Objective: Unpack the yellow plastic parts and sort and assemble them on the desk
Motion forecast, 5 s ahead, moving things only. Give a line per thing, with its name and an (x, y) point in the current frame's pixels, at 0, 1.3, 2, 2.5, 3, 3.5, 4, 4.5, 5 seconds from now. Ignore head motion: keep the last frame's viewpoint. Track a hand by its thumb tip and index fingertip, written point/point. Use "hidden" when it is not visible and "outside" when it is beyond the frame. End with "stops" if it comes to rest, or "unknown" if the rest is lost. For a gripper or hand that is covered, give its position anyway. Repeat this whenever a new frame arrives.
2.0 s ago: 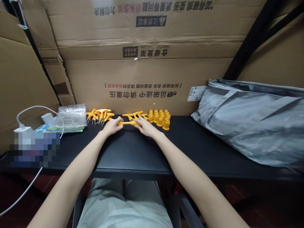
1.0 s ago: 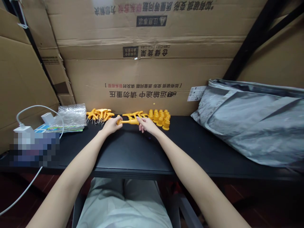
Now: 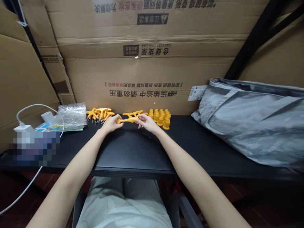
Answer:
yellow T-handle corkscrew: (122, 121) (122, 121) (124, 110) (125, 113) stops
yellow plastic bell-shaped sleeve: (133, 120) (133, 121) (132, 115) (127, 119) stops
yellow T-handle corkscrew: hidden hidden hidden hidden (108, 115) (114, 116) (117, 120) (117, 121) (117, 122)
yellow plastic bell-shaped sleeve: hidden hidden hidden hidden hidden (160, 121) (159, 122) (159, 123) (148, 124)
left hand: (123, 124)/(121, 121) (123, 124)/(121, 121) (114, 124)/(114, 121) (111, 122)/(111, 119) (107, 118)/(109, 115) (114, 119)/(114, 118) (117, 117)/(116, 116) (116, 116)/(115, 116) (120, 123)/(118, 123)
right hand: (134, 120)/(135, 118) (134, 118)/(135, 121) (129, 117)/(129, 113) (127, 122)/(126, 116) (129, 122)/(126, 116) (135, 126)/(132, 118) (154, 113)/(151, 109) (160, 118)/(158, 117) (148, 121)/(147, 119)

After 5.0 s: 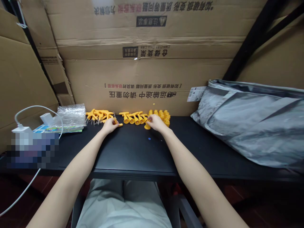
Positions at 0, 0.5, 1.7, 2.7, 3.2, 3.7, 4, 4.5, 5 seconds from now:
yellow plastic bell-shaped sleeve: (148, 125) (145, 124) (134, 122) stops
left hand: (119, 124)/(118, 124) (120, 122)/(120, 117) (123, 124)/(124, 120) (122, 124)/(123, 121) stops
right hand: (148, 122)/(146, 120) (143, 128)/(145, 126) (136, 125)/(131, 120) (135, 122)/(138, 122) (135, 121)/(136, 119) (136, 118)/(140, 124) (136, 116)/(140, 124) (135, 124)/(136, 119) (135, 123)/(136, 119)

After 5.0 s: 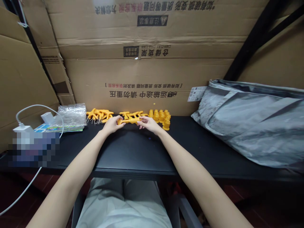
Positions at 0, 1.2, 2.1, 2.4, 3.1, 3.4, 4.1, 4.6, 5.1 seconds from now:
yellow T-handle corkscrew: (122, 122) (122, 122) (122, 121) (122, 122) (122, 121) (122, 121) (122, 121) (129, 115) (129, 111)
yellow plastic bell-shaped sleeve: (134, 120) (136, 122) (133, 121) (134, 121) (135, 121) (135, 120) (134, 120) (140, 116) (139, 113)
left hand: (125, 124)/(122, 121) (125, 124)/(123, 121) (125, 124)/(122, 121) (126, 124)/(122, 121) (125, 124)/(123, 120) (122, 124)/(124, 120) (123, 124)/(124, 117) (114, 124)/(114, 118) (116, 118)/(111, 116)
right hand: (135, 122)/(136, 119) (136, 116)/(138, 126) (134, 122)/(138, 121) (134, 120)/(138, 122) (136, 115)/(138, 122) (136, 116)/(137, 121) (136, 117)/(135, 120) (143, 114)/(144, 115) (139, 113)/(144, 113)

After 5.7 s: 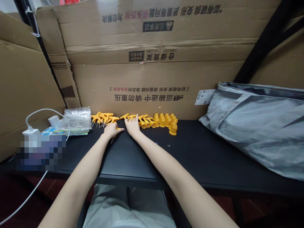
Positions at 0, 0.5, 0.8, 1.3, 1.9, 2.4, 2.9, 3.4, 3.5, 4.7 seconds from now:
yellow T-handle corkscrew: (114, 129) (116, 132) (120, 134) (122, 132) (123, 132) (123, 132) (126, 131) (126, 127) stops
yellow plastic bell-shaped sleeve: hidden hidden hidden (161, 127) (146, 127) (145, 128) (139, 130) (139, 126) stops
left hand: (124, 129)/(118, 129) (123, 129)/(118, 129) (122, 128)/(117, 129) (119, 127)/(116, 129) (125, 133)/(121, 131) (125, 133)/(121, 131) (127, 132)/(125, 129) (125, 130)/(127, 126) stops
right hand: (127, 124)/(125, 119) (131, 125)/(131, 116) (154, 125)/(157, 115) (158, 127)/(161, 126) (144, 129)/(145, 122) (146, 131)/(145, 127) (142, 132)/(138, 127) (141, 128)/(138, 123) (140, 128)/(137, 123) (140, 127)/(142, 126)

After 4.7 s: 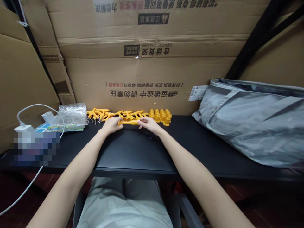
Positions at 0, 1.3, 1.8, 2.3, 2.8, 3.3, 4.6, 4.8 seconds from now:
yellow T-handle corkscrew: (122, 123) (122, 121) (122, 121) (123, 121) (123, 121) (123, 121) (123, 120) (129, 111)
yellow plastic bell-shaped sleeve: (135, 122) (136, 121) (135, 121) (136, 121) (136, 121) (136, 121) (135, 119) (141, 113)
left hand: (121, 125)/(122, 121) (122, 124)/(124, 121) (122, 123)/(123, 120) (122, 123)/(124, 120) (122, 124)/(124, 120) (123, 123)/(124, 120) (125, 123)/(122, 115) (112, 118)/(112, 112)
right hand: (136, 122)/(137, 122) (138, 116)/(140, 125) (136, 121)/(137, 123) (138, 115)/(137, 125) (136, 118)/(139, 124) (137, 116)/(138, 124) (137, 121)/(137, 116) (139, 116)/(141, 111)

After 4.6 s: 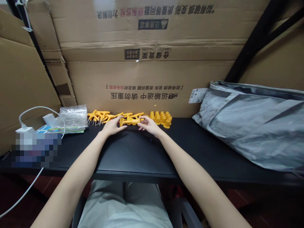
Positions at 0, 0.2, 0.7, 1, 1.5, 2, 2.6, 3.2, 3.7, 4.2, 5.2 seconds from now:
yellow T-handle corkscrew: (123, 122) (129, 113) (120, 113) (116, 115) (119, 115) stops
yellow plastic bell-shaped sleeve: (135, 122) (142, 115) (126, 120) (120, 120) (119, 121) (119, 121) (119, 121) (119, 121) (119, 121) hidden hidden
yellow T-handle corkscrew: hidden hidden hidden hidden (105, 115) (105, 110) (106, 110) (115, 123) (117, 126) (122, 123) (126, 124)
yellow plastic bell-shaped sleeve: (167, 125) (167, 125) (167, 125) (167, 125) (167, 125) (167, 125) (165, 125) (159, 129) (156, 127) (140, 125) (137, 125)
left hand: (125, 125)/(122, 117) (113, 120)/(112, 115) (109, 124)/(112, 121) (108, 124)/(109, 122) (106, 122)/(107, 117) (108, 120)/(108, 111) (110, 121)/(109, 110) (112, 118)/(115, 118) (114, 126)/(117, 126) (118, 124)/(122, 121) (124, 126)/(127, 123)
right hand: (137, 123)/(138, 119) (139, 118)/(142, 113) (127, 122)/(121, 119) (119, 121)/(116, 120) (120, 122)/(118, 118) (140, 119)/(140, 111) (163, 122)/(165, 119) (157, 126)/(159, 122) (154, 130)/(156, 127) (141, 128)/(139, 123) (137, 127)/(134, 123)

